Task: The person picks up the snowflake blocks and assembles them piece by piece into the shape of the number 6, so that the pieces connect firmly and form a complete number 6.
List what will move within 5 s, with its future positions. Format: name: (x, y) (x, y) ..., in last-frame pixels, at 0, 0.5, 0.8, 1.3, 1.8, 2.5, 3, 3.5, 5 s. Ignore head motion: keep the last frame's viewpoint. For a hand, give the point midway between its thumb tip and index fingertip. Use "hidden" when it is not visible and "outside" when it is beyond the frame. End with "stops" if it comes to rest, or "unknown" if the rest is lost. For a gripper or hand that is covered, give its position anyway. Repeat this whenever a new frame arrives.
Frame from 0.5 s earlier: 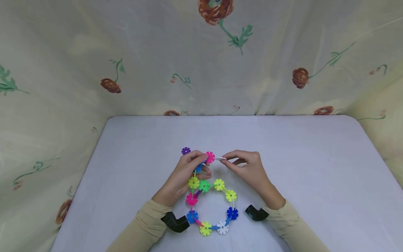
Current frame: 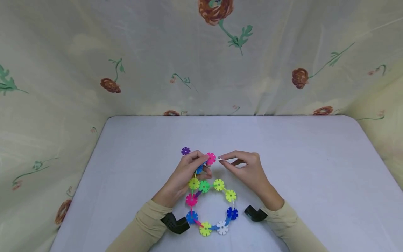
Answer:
multicolored snowflake block ring assembly: (210, 195) (209, 195) (214, 198) (219, 205) (217, 200) (218, 200) (217, 200) (217, 200) (217, 204)
blue snowflake block: (200, 169) (197, 169) (197, 171) (201, 178) (197, 174) (198, 176) (198, 175) (198, 175) (201, 180)
pink snowflake block: (211, 158) (209, 159) (207, 161) (211, 168) (203, 159) (206, 161) (206, 161) (206, 162) (211, 168)
white snowflake block: (221, 160) (217, 161) (214, 159) (218, 164) (212, 158) (215, 161) (215, 161) (215, 161) (220, 169)
purple snowflake block: (186, 151) (186, 151) (186, 151) (186, 151) (203, 148) (226, 157) (223, 159) (222, 160) (228, 169)
left hand: (211, 157) (210, 157) (210, 158) (215, 160) (215, 155) (216, 159) (216, 159) (216, 160) (220, 166)
right hand: (224, 160) (221, 161) (216, 148) (191, 150) (209, 145) (232, 156) (229, 157) (228, 160) (194, 162)

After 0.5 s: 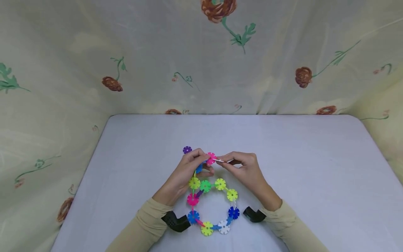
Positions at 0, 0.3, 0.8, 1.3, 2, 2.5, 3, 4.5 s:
multicolored snowflake block ring assembly: (211, 195) (215, 198) (220, 205) (219, 200) (220, 200) (219, 199) (219, 199) (219, 204)
blue snowflake block: (199, 168) (198, 170) (203, 178) (199, 173) (200, 175) (200, 175) (199, 174) (203, 180)
pink snowflake block: (211, 158) (209, 160) (213, 167) (205, 158) (208, 160) (207, 160) (207, 161) (212, 167)
white snowflake block: (219, 160) (216, 159) (220, 164) (214, 157) (217, 160) (216, 160) (217, 161) (222, 168)
purple snowflake block: (187, 150) (187, 150) (187, 151) (204, 147) (228, 157) (226, 158) (224, 159) (230, 169)
left hand: (212, 156) (212, 157) (217, 159) (216, 154) (218, 158) (217, 158) (218, 160) (222, 166)
right hand: (222, 160) (218, 147) (192, 149) (211, 144) (234, 156) (231, 157) (230, 160) (196, 161)

